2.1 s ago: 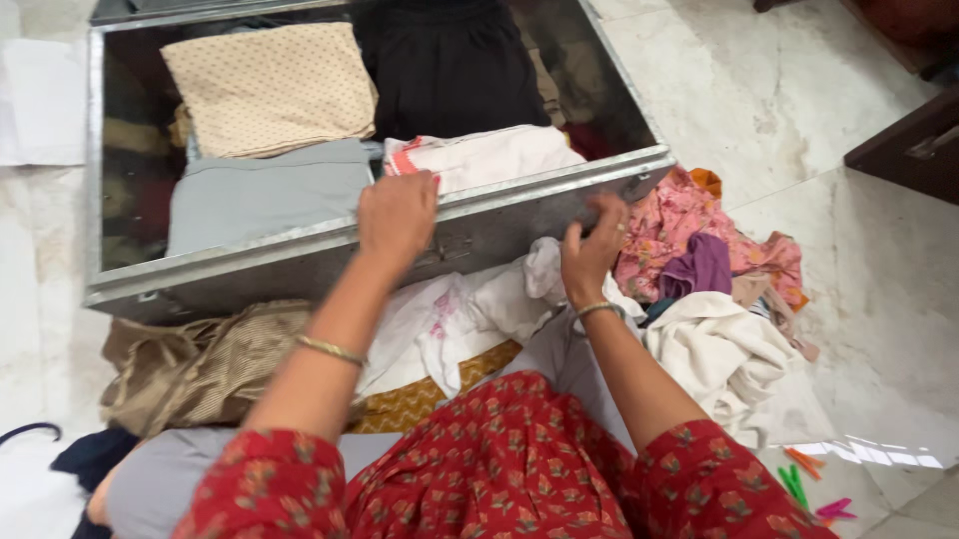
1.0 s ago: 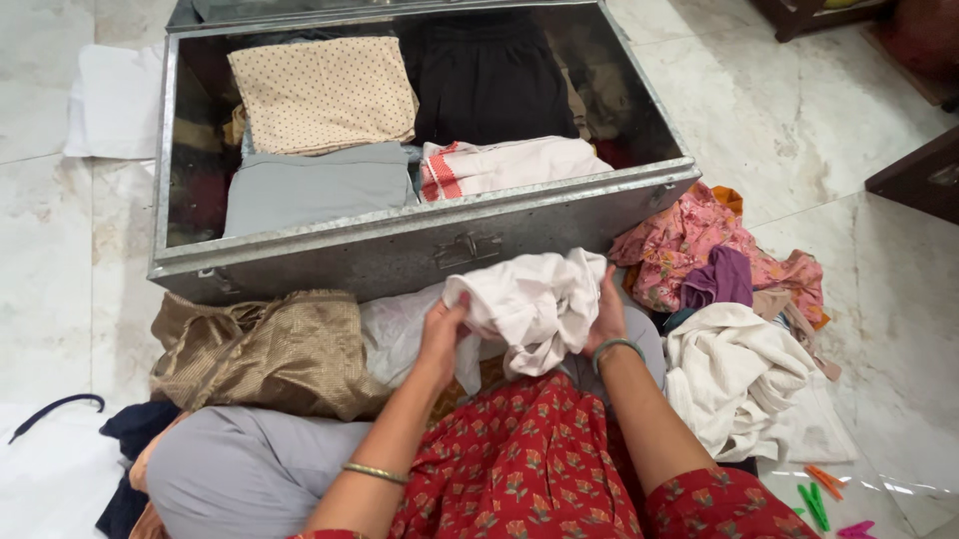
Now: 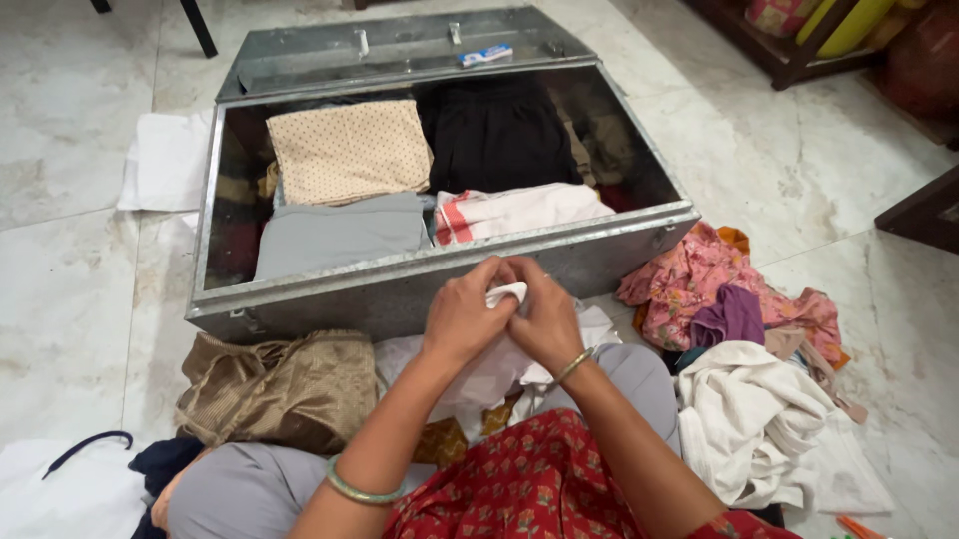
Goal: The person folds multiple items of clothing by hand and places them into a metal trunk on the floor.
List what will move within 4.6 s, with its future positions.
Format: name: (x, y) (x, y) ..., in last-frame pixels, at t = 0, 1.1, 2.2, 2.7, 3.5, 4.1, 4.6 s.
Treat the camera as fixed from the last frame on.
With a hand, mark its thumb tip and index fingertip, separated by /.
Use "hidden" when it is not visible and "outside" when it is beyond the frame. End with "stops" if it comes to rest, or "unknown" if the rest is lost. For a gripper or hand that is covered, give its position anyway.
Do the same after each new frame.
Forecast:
white T-shirt: (506, 341) (541, 259) (630, 356) (582, 464) (587, 444) (641, 425) (674, 408)
left hand: (512, 293)/(506, 276) (318, 229)/(333, 210) (275, 278)/(277, 272) (263, 410)/(266, 415) (555, 355)/(556, 322) (689, 329)/(681, 308) (715, 293)/(717, 286)
right hand: (508, 306)/(510, 263) (825, 143)/(810, 122) unknown

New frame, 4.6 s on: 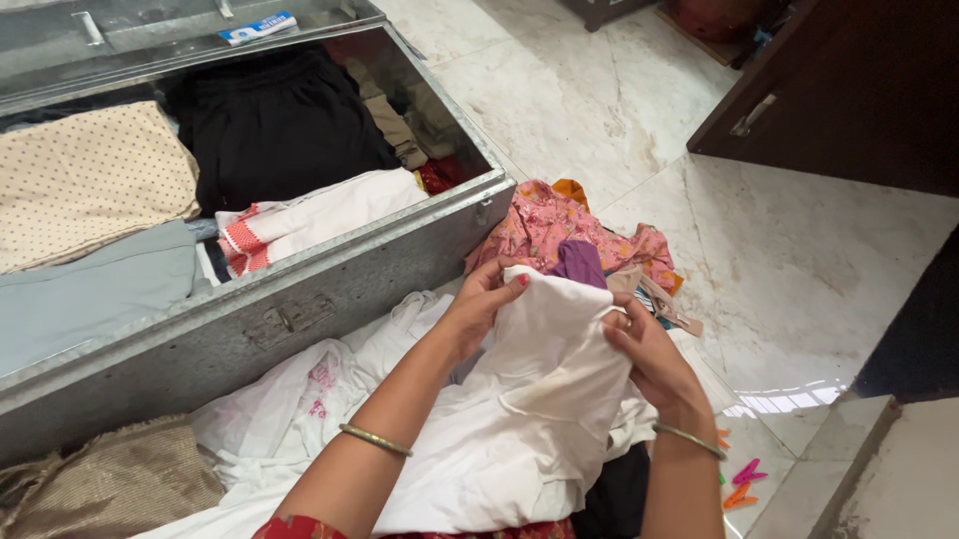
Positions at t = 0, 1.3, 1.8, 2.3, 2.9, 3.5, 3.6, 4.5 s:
white T-shirt: (509, 419) (543, 424) (596, 417) (605, 410) (332, 386) (373, 376) (414, 427) (347, 486)
left hand: (525, 281)/(529, 270) (458, 407)/(465, 394) (399, 397)/(406, 386) (398, 411)/(401, 387) outside outside outside outside
right hand: (606, 321)/(599, 302) (732, 314)/(738, 307) (819, 344)/(827, 340) (843, 322)/(843, 319) (688, 185)/(695, 187) (685, 294)/(689, 279) (703, 381)/(697, 357) (525, 336)/(539, 310)

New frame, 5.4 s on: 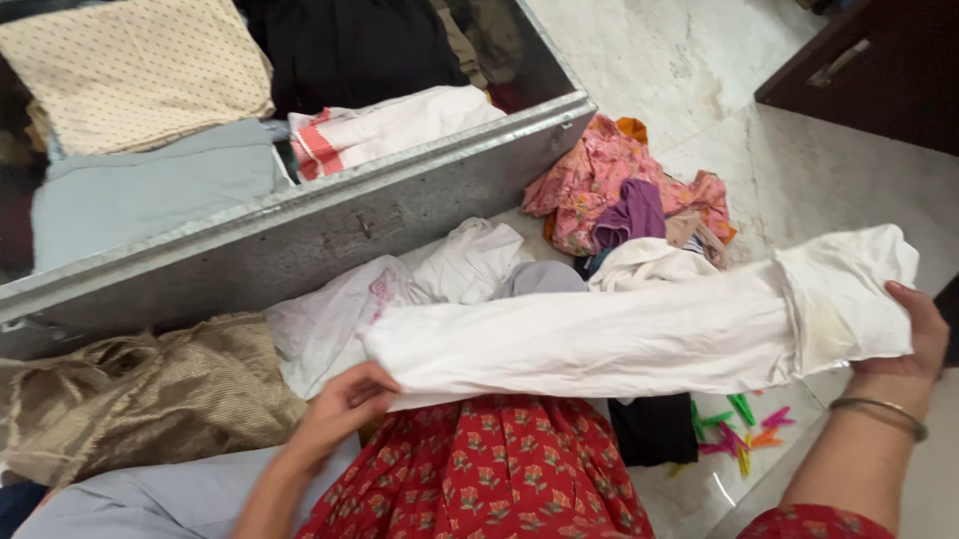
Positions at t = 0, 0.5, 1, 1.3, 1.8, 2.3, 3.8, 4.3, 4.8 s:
white T-shirt: (629, 332) (688, 339) (581, 319) (571, 330) (537, 326) (508, 341) (562, 280) (639, 342) (549, 342)
left hand: (385, 407)/(386, 392) (466, 409)/(469, 300) (457, 308)/(497, 302) (475, 327)/(488, 322) (455, 338)/(443, 308) (435, 378)/(417, 329) (543, 146)/(535, 134) (601, 362)/(606, 320) (603, 357)/(595, 327)
right hand: (889, 289)/(869, 257) (918, 307)/(909, 282) (644, 279)/(686, 222) (668, 274)/(678, 264) (631, 332)/(642, 325) (582, 334)/(581, 303) (637, 278)/(604, 241) (755, 353)/(718, 316) (620, 290)/(604, 274)

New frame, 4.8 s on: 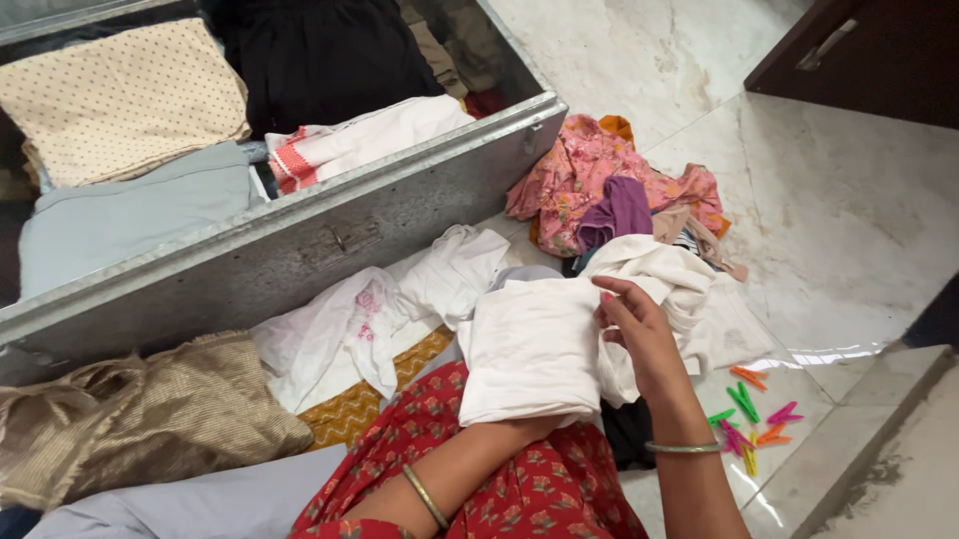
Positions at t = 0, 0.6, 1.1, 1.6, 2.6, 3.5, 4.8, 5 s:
white T-shirt: (532, 352) (446, 339) (395, 321) (388, 305) (409, 332) (379, 162) (397, 174) (385, 162)
left hand: (585, 366)/(578, 336) (448, 309)/(471, 302) (338, 297)/(324, 304) (346, 326)/(300, 283) (381, 339)/(344, 296) (352, 193)/(300, 124) (364, 215)/(350, 197) (338, 227)/(312, 209)
right hand: (600, 298)/(586, 282) (518, 330)/(501, 281) (453, 299)/(442, 282) (459, 254)/(449, 244) (458, 310)/(448, 285) (417, 141)/(406, 97) (393, 190)/(401, 151) (392, 177)/(399, 153)

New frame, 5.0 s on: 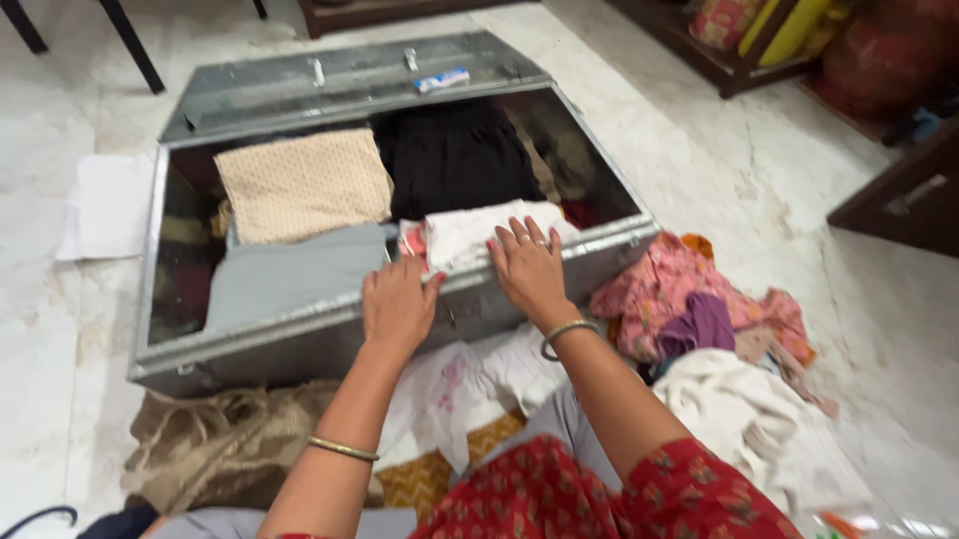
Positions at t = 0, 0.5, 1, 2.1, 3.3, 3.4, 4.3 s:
white camisole: (524, 367) (524, 367) (524, 367) (513, 365) (454, 429) (455, 426) (419, 410)
left hand: (439, 281)/(417, 263) (425, 322)/(395, 272) (412, 325)/(400, 267) (424, 342)/(404, 287) (403, 375)/(449, 337) (404, 376)/(452, 340) (339, 363)/(415, 312)
right hand: (491, 245)/(498, 226) (488, 269)/(499, 246) (539, 297)/(537, 266) (537, 322)/(519, 331) (511, 291)/(508, 269) (490, 320)/(488, 296) (522, 411)/(497, 403)

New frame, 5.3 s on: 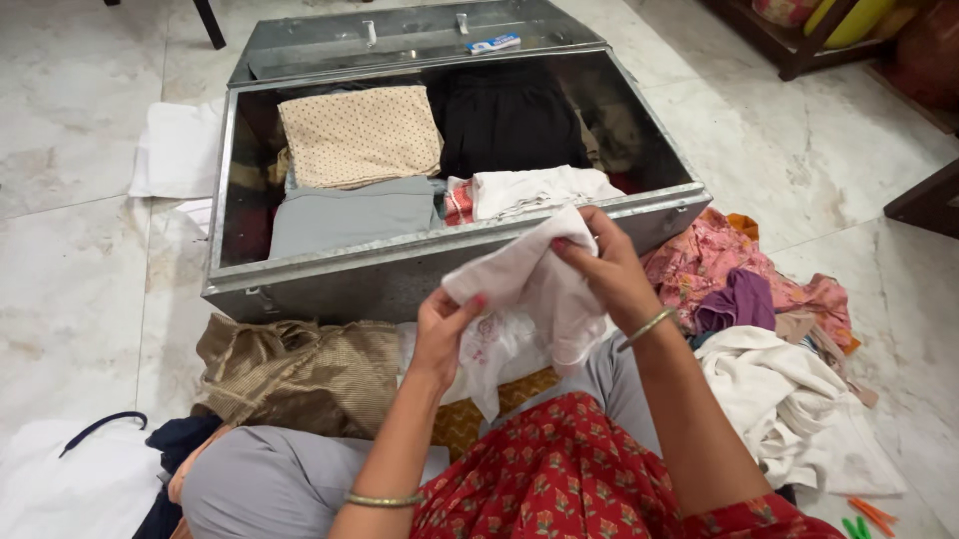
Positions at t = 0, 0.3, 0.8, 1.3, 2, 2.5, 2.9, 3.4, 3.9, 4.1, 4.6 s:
white camisole: (539, 284) (535, 280) (587, 241) (757, 256) (783, 246) (666, 422) (662, 365) (668, 358) (660, 319) (645, 348) (636, 346)
left hand: (468, 296)/(470, 272) (472, 241)/(468, 220) (524, 177)/(523, 167) (661, 150)/(658, 133) (643, 259)/(661, 244) (586, 465)/(597, 463) (603, 303)/(590, 282) (602, 380)/(579, 318) (546, 297)/(537, 284) (537, 295)/(584, 307) (534, 297)/(601, 297)
right hand: (556, 243)/(555, 220) (588, 250)/(592, 199) (656, 175)/(664, 176) (908, 193)/(955, 160) (907, 329)/(906, 290) outside/(741, 535) (726, 334)/(734, 314) (613, 413)/(621, 343) (713, 294)/(677, 290) (747, 302)/(701, 297) (767, 323)/(689, 316)

